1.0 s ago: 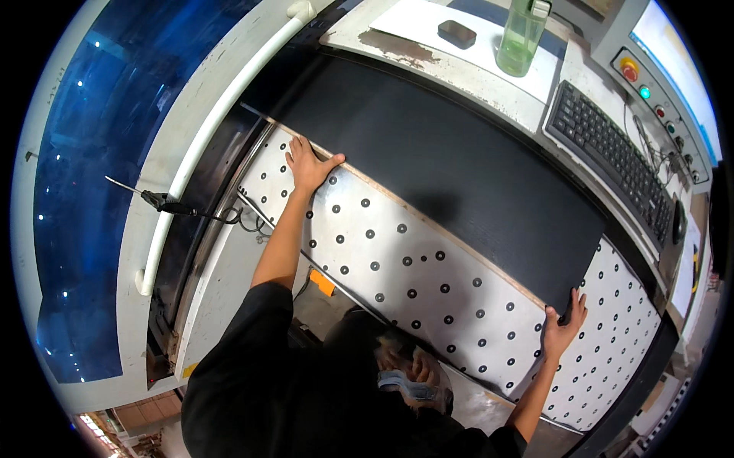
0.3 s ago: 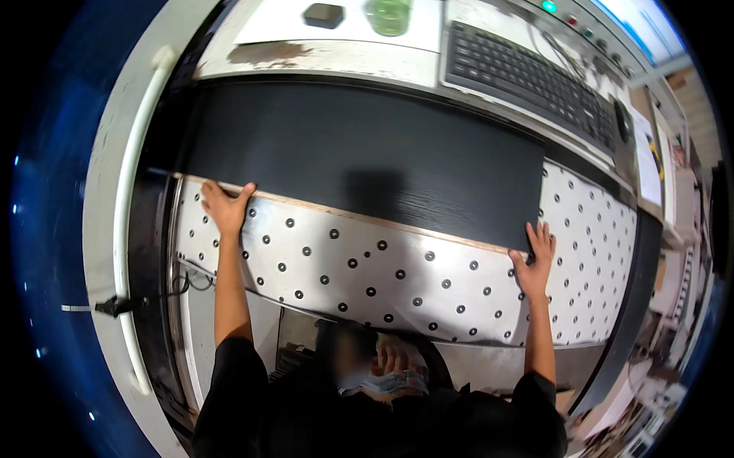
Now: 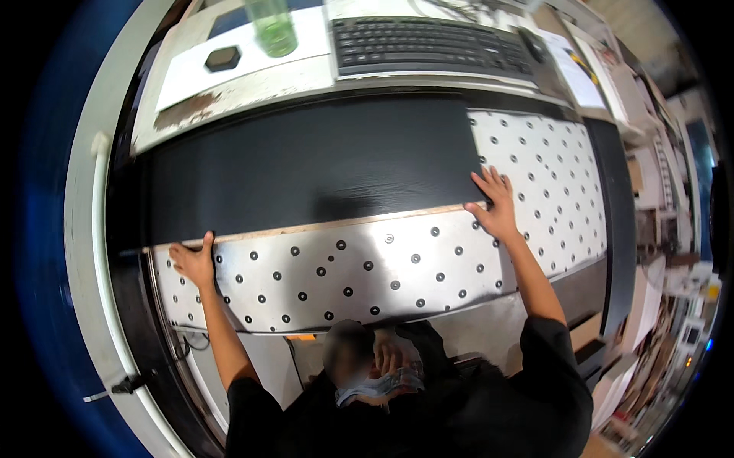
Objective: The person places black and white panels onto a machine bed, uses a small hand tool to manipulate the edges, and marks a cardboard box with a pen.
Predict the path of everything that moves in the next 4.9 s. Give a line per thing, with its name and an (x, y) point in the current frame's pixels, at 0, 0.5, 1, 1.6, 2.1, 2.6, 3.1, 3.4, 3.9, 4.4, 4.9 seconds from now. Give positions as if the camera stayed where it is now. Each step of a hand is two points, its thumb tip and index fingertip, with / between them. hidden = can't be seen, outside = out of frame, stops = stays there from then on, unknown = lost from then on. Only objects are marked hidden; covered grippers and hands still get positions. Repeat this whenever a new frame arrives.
black panel: (315, 166) (318, 153) (340, 174) (340, 174) hidden hidden hidden hidden hidden hidden hidden
left hand: (210, 235)/(172, 246) (206, 221)/(172, 236) (377, 279)/(356, 260) (596, 335)/(602, 323) (643, 365)/(646, 361) (665, 344)/(667, 345) (662, 280)/(661, 280) (632, 257)/(629, 256) (668, 239)/(667, 238) (690, 215)/(690, 214) (691, 206)/(691, 204)
right hand: (466, 206)/(474, 175) (450, 237)/(467, 217) (462, 384)/(459, 381) (537, 373)/(535, 370) (516, 387)/(512, 390) (589, 345)/(585, 345) (627, 321)/(623, 322) (620, 309)/(618, 311) (673, 271)/(671, 271) (654, 261)/(652, 261) (677, 236)/(675, 236)

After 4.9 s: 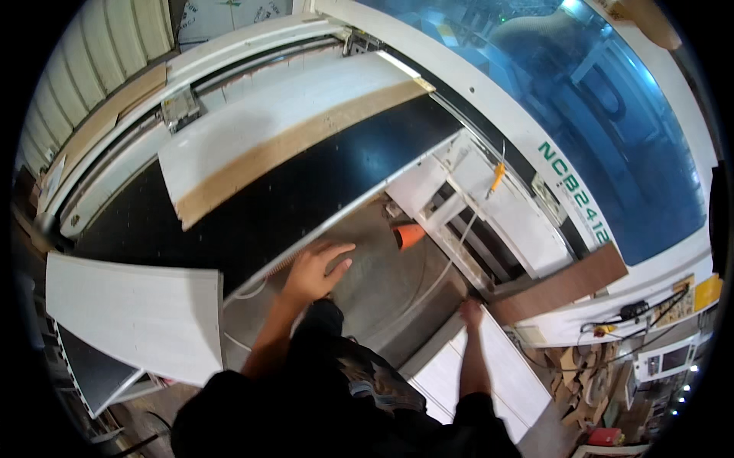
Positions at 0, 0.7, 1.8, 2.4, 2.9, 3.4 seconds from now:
white wood-grain panel: (278, 117) (278, 117) (268, 136) (297, 134) (310, 135) (336, 139)
orange air blow gun: (497, 177) (490, 169) (332, 57) (387, 67) (439, 106) (488, 158)
left hand: (343, 262)/(344, 247) (307, 124)/(303, 119) (296, 92)/(283, 83) (295, 107)/(284, 93) (322, 99)/(312, 87) (341, 115)/(332, 101)
right hand: (462, 297)/(457, 301) (487, 182)/(494, 182) (342, 84)/(344, 83) (395, 95)/(398, 99) (438, 132)/(440, 136) (485, 175)/(490, 176)

